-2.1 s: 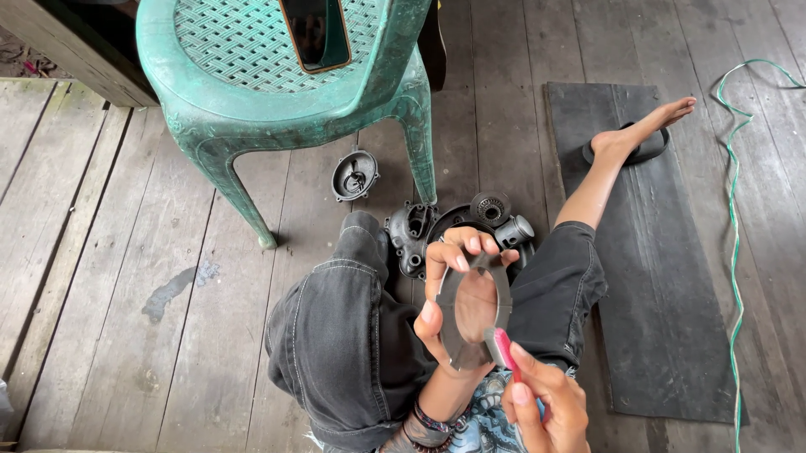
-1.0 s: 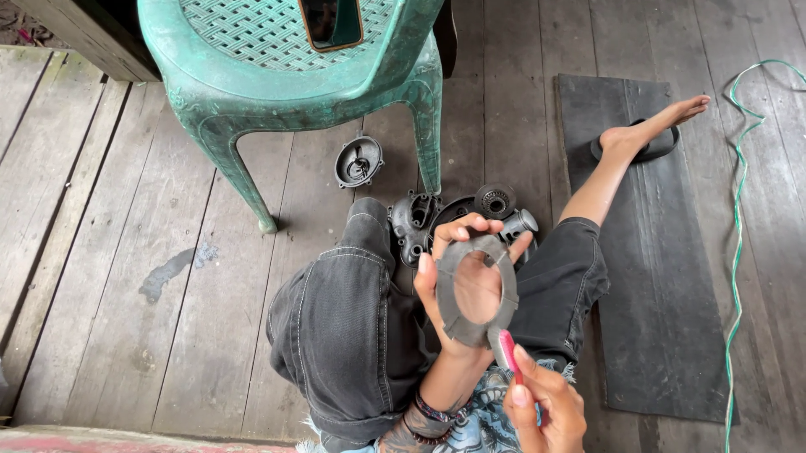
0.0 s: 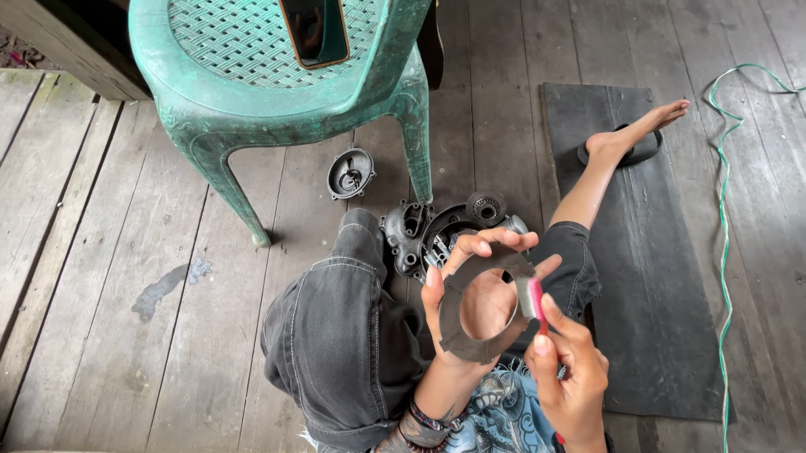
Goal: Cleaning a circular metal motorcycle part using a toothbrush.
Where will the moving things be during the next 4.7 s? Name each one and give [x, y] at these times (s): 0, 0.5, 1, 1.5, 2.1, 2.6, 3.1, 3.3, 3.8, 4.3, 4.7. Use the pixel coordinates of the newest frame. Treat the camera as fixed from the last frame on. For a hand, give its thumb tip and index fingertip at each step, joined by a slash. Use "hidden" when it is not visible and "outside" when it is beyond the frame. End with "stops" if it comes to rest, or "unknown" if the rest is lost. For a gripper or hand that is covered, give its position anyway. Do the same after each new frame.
flat metal ring plate: [487, 303] [483, 294] [487, 295] [507, 295] [497, 291] [510, 295] [531, 297] [527, 293] [522, 293] [525, 286] [529, 283]
pink toothbrush: [545, 338] [533, 336] [537, 353] [554, 338] [544, 321] [549, 329] [545, 330] [520, 348] [533, 334] [527, 348] [541, 330]
left hand: [430, 267]/[486, 258] [426, 256]/[475, 234] [451, 288]/[500, 217] [477, 292]/[528, 211] [452, 287]/[512, 221] [480, 309]/[536, 235] [515, 314]/[572, 240] [491, 286]/[560, 236] [504, 291]/[555, 232] [511, 280]/[552, 226] [525, 285]/[555, 232]
right hand: [541, 339]/[545, 304] [529, 340]/[536, 302] [532, 358]/[540, 320] [549, 344]/[560, 309] [542, 324]/[551, 290] [546, 331]/[559, 296] [537, 335]/[550, 301] [516, 348]/[521, 320] [531, 336]/[542, 303] [520, 350]/[528, 315] [533, 337]/[542, 302]

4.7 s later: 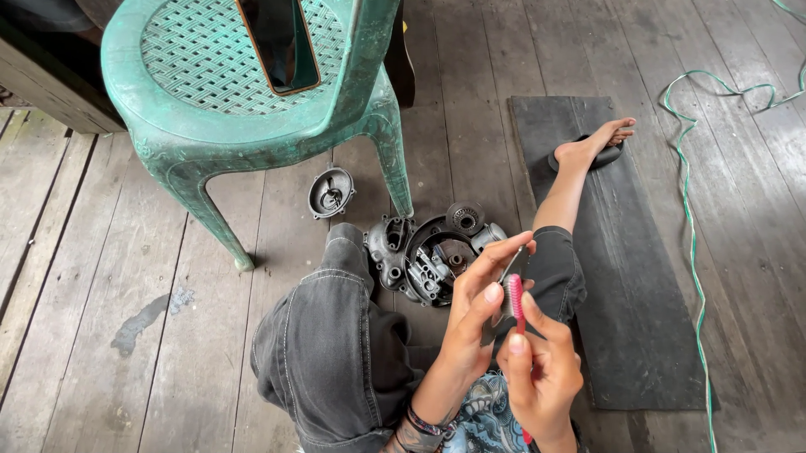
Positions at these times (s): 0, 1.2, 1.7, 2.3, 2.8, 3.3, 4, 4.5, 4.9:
flat metal ring plate: [505, 289] [494, 296] [492, 294] [497, 296] [478, 285] [482, 294] [492, 296] [491, 299] [488, 302]
pink toothbrush: [521, 335] [502, 345] [501, 343] [504, 351] [494, 382] [531, 344] [528, 326] [521, 325] [520, 323]
left hand: [501, 292]/[527, 239] [483, 299]/[509, 236] [484, 296]/[504, 234] [493, 301]/[514, 237] [439, 273]/[477, 223] [443, 280]/[487, 230] [451, 289]/[494, 236] [460, 300]/[495, 242] [452, 306]/[492, 247]
right hand: [515, 342]/[521, 307] [495, 351]/[497, 315] [494, 349]/[494, 313] [496, 358]/[497, 320] [487, 386]/[485, 353] [527, 346]/[530, 311] [520, 330]/[527, 293] stops

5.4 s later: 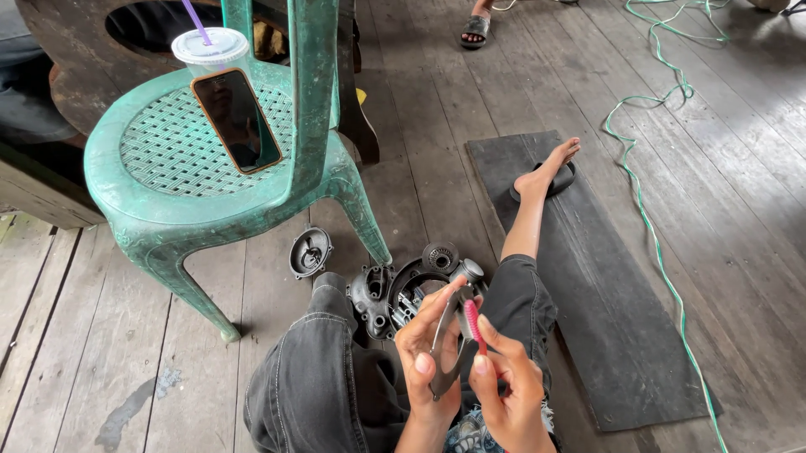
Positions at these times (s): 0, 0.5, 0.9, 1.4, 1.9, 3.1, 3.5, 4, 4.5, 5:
flat metal ring plate: [451, 341] [454, 336] [424, 335] [387, 340] [391, 328] [392, 325] [398, 324] [407, 324] [433, 339] [451, 360]
pink toothbrush: [484, 355] [497, 371] [532, 321] [464, 332] [457, 322] hidden hidden [408, 312] stops
screwdriver: hidden hidden hidden hidden hidden hidden hidden hidden [520, 301] [595, 381]
left hand: [431, 358]/[460, 290] [444, 353]/[459, 289] [384, 353]/[420, 282] [317, 355]/[360, 289] [322, 360]/[368, 274] [333, 351]/[368, 271] [339, 346]/[375, 269] [353, 340]/[393, 268] [362, 364]/[422, 274] [395, 377]/[447, 290]
right hand: [480, 361]/[481, 324] [472, 384]/[467, 351] [517, 306]/[518, 270] [470, 324]/[468, 308] [463, 321]/[465, 313] [455, 328]/[459, 319] [463, 320]/[471, 310] [472, 298]/[442, 282] [486, 299]/[481, 285] [512, 340]/[524, 333]

